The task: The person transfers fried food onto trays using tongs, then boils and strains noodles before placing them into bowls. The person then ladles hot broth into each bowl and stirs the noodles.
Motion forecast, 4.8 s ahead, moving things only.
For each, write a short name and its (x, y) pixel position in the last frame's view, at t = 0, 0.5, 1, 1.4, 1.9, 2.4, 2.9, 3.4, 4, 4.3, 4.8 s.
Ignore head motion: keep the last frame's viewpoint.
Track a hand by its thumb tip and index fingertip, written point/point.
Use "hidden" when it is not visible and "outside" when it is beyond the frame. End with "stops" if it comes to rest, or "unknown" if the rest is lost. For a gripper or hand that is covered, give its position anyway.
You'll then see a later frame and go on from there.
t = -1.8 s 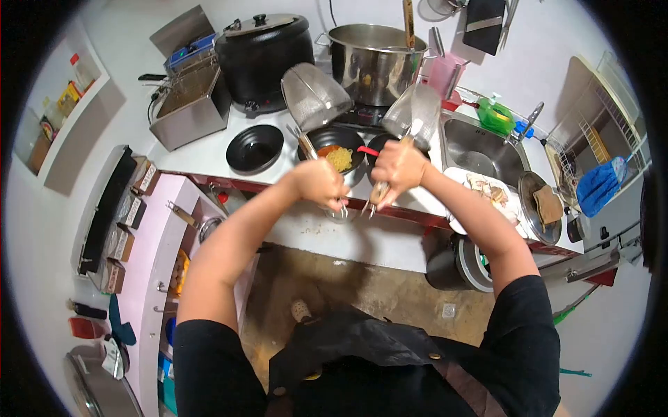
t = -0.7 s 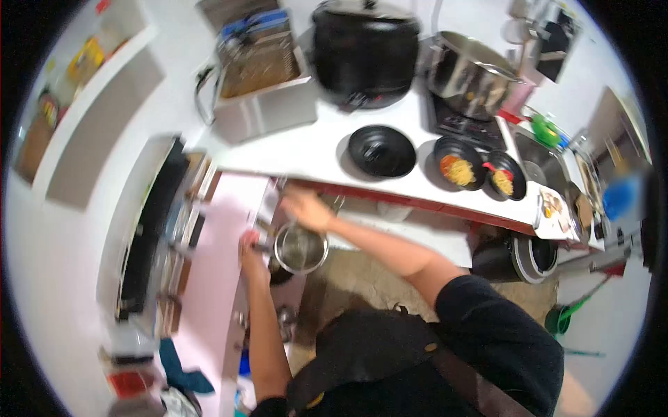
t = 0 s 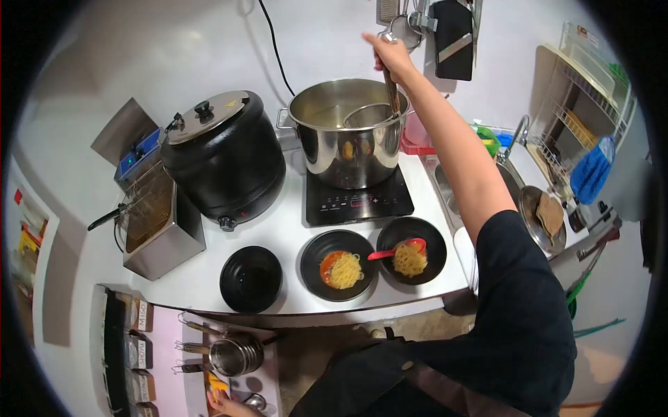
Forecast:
mesh noodle strainer with wooden handle: (373, 117) (367, 80) (360, 42) (370, 96) (376, 98) (355, 7) (348, 38) (355, 93) (364, 32) (365, 63) (312, 75)
portion of yellow noodles: hidden hidden (358, 59) (365, 111) (365, 105) (346, 25) (341, 34) (349, 79) (356, 49) (360, 83) (316, 96)

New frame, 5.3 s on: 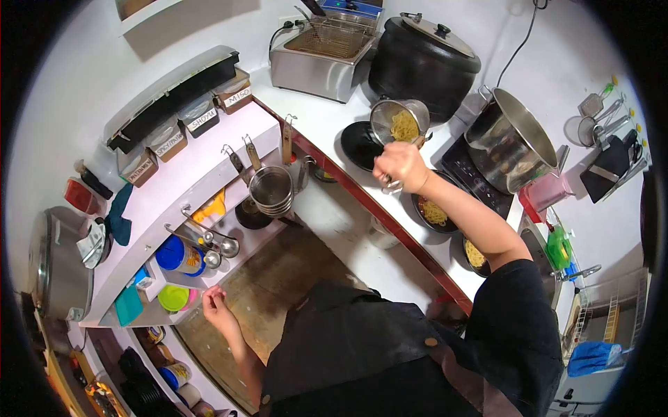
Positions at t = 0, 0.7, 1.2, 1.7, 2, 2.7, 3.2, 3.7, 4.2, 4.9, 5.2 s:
mesh noodle strainer with wooden handle: (399, 122) (403, 97) (263, 160) (273, 188) stops
steel stockpot lid: (551, 338) (551, 338) (551, 338) (551, 338) (551, 338) (543, 341) (576, 334) (616, 172) (556, 144) (524, 122) (523, 123)
tan oven glove: (560, 339) (560, 339) (560, 339) (560, 339) (560, 339) (552, 339) (585, 336) (603, 189) (573, 226) (564, 129) (531, 132)
portion of yellow noodles: (404, 126) (371, 154) stops
left hand: (213, 292)/(218, 288) (201, 288)/(204, 285) (191, 287)/(195, 286) (247, 248)/(237, 235) (284, 233)/(280, 236) (469, 178)/(477, 176) (470, 180)/(476, 178) (612, 161)/(615, 135) (551, 133)/(555, 131) (536, 150)/(531, 141) (516, 148)/(519, 146)
right hand: (379, 172)/(388, 171) (366, 179)/(370, 175) (263, 99)/(269, 91) (257, 236)/(267, 213) (464, 264)/(472, 250) (548, 344)/(557, 337) (581, 343)/(588, 338) (604, 193)/(608, 202) (567, 231)/(578, 235) (566, 133)/(570, 126) (529, 129)/(530, 123)

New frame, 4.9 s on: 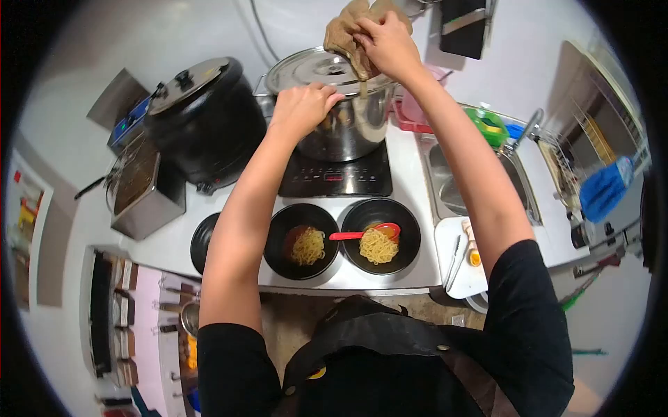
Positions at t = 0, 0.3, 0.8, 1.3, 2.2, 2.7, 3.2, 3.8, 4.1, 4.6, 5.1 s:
tan oven glove: (357, 33) (341, 67) (343, 69) (345, 68) (345, 68) (342, 68) (374, 92) (352, 96) (341, 93) (362, 98) (362, 98)
soup kettle lid with black knob: (188, 84) (188, 84) (188, 84) (193, 81) (149, 68) (145, 79) (145, 79) hidden hidden hidden hidden
left hand: (340, 98)/(330, 92) (312, 125)/(316, 117) (309, 183)/(316, 176) (189, 66)/(182, 68) (142, 64)/(150, 65) (108, 98)/(128, 89) (70, 201)/(87, 174) (215, 319)/(211, 304) (246, 335)/(246, 322) (244, 393)/(246, 390) (212, 367)/(203, 365)
right hand: (358, 37)/(356, 23) (329, 73)/(329, 63) (373, 56)/(368, 52) (517, 164)/(504, 149) (485, 239)/(482, 222) (345, 74)/(343, 61) (360, 83)/(357, 74) (326, 96)/(329, 82) (327, 113)/(323, 97) (319, 185)/(314, 173) (331, 186)/(326, 168)

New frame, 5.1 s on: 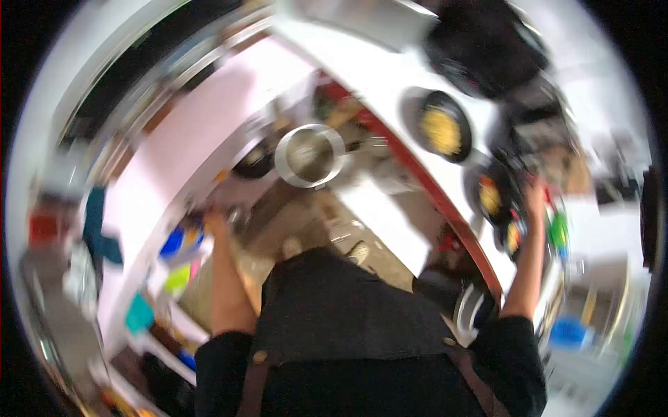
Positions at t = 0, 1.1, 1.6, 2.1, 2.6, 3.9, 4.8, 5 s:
left hand: (224, 209)/(214, 200) (221, 214)/(217, 219) (223, 212)/(228, 221) (226, 209)/(216, 201) (196, 257)/(186, 247) (219, 205)/(210, 205) unknown
right hand: (527, 185)/(531, 172) (519, 179)/(523, 164) (481, 207)/(487, 185) (400, 241)/(391, 222) (370, 252)/(359, 239) (430, 260)/(429, 248) unknown

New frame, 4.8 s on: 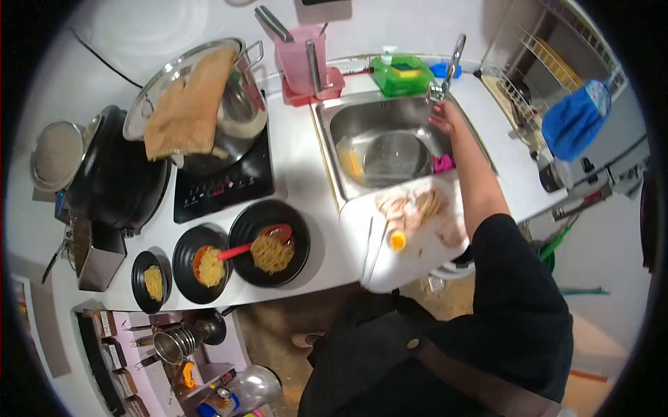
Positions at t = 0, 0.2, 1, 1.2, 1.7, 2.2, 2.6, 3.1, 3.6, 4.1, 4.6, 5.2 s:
long steel ladle: hidden (264, 336) (434, 99) (445, 123) (395, 170) outside outside hidden (34, 194) (43, 164) (55, 147) (60, 144)
black ramen bowl: (149, 281) (149, 281) (149, 281) (149, 281) (149, 281) (149, 281) (149, 281) (147, 308) (115, 266) (93, 222) (82, 201) (83, 198)
portion of yellow noodles: (153, 283) (153, 283) (153, 283) (153, 283) (153, 283) (153, 283) (153, 283) (151, 311) (116, 268) (93, 228) (82, 207) (83, 205)

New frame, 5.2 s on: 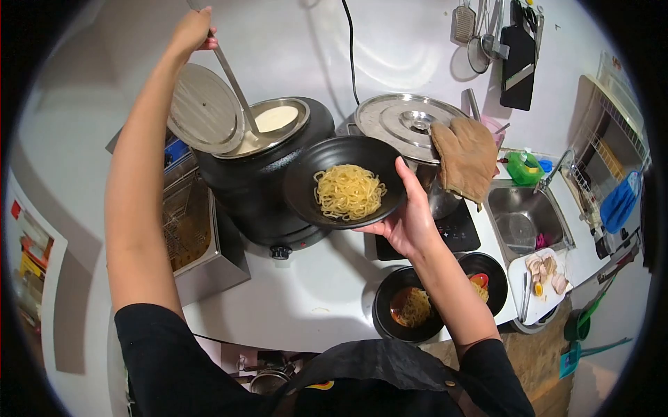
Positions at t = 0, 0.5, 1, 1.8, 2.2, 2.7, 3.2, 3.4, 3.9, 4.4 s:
long steel ladle: (239, 92) (223, 122) (239, 302) (246, 380) (262, 382) (287, 395) (324, 407) (322, 395) hidden outside
black ramen bowl: (345, 182) (314, 192) (300, 297) (307, 321) (305, 315) stops
portion of yellow noodles: (349, 192) (320, 200) (308, 300) (309, 324) (307, 316) stops
left hand: (210, 8)/(211, 19) outside (97, 151)/(116, 166) (219, 358)/(213, 349) (231, 366)/(232, 361) (271, 397)/(266, 392) (330, 412)/outside outside unknown
right hand: (402, 156)/(362, 170) (364, 162)/(336, 177) (339, 271)/(312, 284) (340, 316)/(318, 310) (357, 350)/(348, 339) (476, 395)/(478, 395) (462, 379)/(462, 376) (460, 378)/(460, 374) (435, 371)/(436, 368) (391, 411)/(392, 405)

